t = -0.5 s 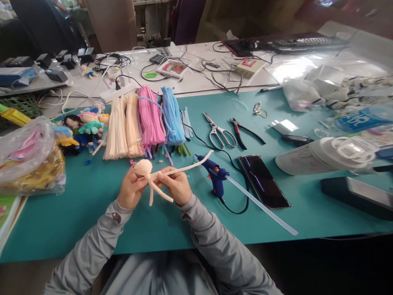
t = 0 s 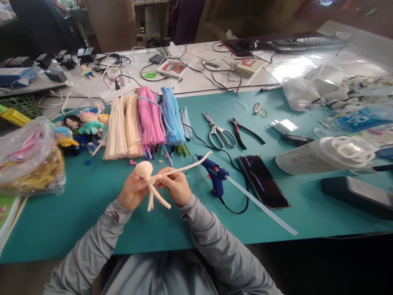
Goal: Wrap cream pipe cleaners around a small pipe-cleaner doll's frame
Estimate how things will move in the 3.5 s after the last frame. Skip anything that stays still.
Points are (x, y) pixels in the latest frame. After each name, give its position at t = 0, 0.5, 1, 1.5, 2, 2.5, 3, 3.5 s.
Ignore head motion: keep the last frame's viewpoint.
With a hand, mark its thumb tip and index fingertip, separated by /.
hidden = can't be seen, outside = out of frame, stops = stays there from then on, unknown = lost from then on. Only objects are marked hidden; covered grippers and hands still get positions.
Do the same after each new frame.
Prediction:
long cream pipe cleaner: (185, 168) (201, 178) (196, 180) (193, 178) (192, 180) (196, 180) (194, 179) (188, 168)
left hand: (148, 180)/(148, 170) (148, 177)/(141, 165) (149, 179)/(141, 165) (150, 180)/(143, 168) stops
right hand: (157, 174)/(157, 177) (154, 181)/(160, 184) (155, 179)/(152, 181) (153, 179)/(156, 184) (154, 181)/(155, 185) (157, 181)/(156, 186) (155, 178)/(153, 182) (155, 177)/(153, 182)

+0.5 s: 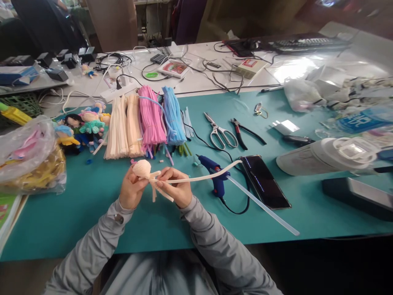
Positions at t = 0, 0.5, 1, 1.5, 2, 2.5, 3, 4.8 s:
cream pipe-cleaner doll: (146, 174) (147, 174) (148, 175) (149, 176) (150, 177) (150, 177) (150, 175) (160, 292)
long cream pipe cleaner: (203, 178) (198, 179) (194, 177) (194, 180) (198, 180) (195, 179) (190, 168) (172, 171)
left hand: (149, 177)/(142, 164) (150, 179)/(142, 165) (151, 180)/(144, 167) (151, 182)/(147, 168) (152, 183)/(148, 169) (152, 183)/(146, 169) (153, 179)/(146, 168) (144, 281)/(136, 286)
right hand: (155, 181)/(162, 184) (156, 178)/(153, 181) (155, 179)/(157, 184) (156, 181)/(156, 184) (159, 181)/(157, 186) (157, 178)/(154, 182) (156, 177)/(154, 181) (171, 258)/(164, 264)

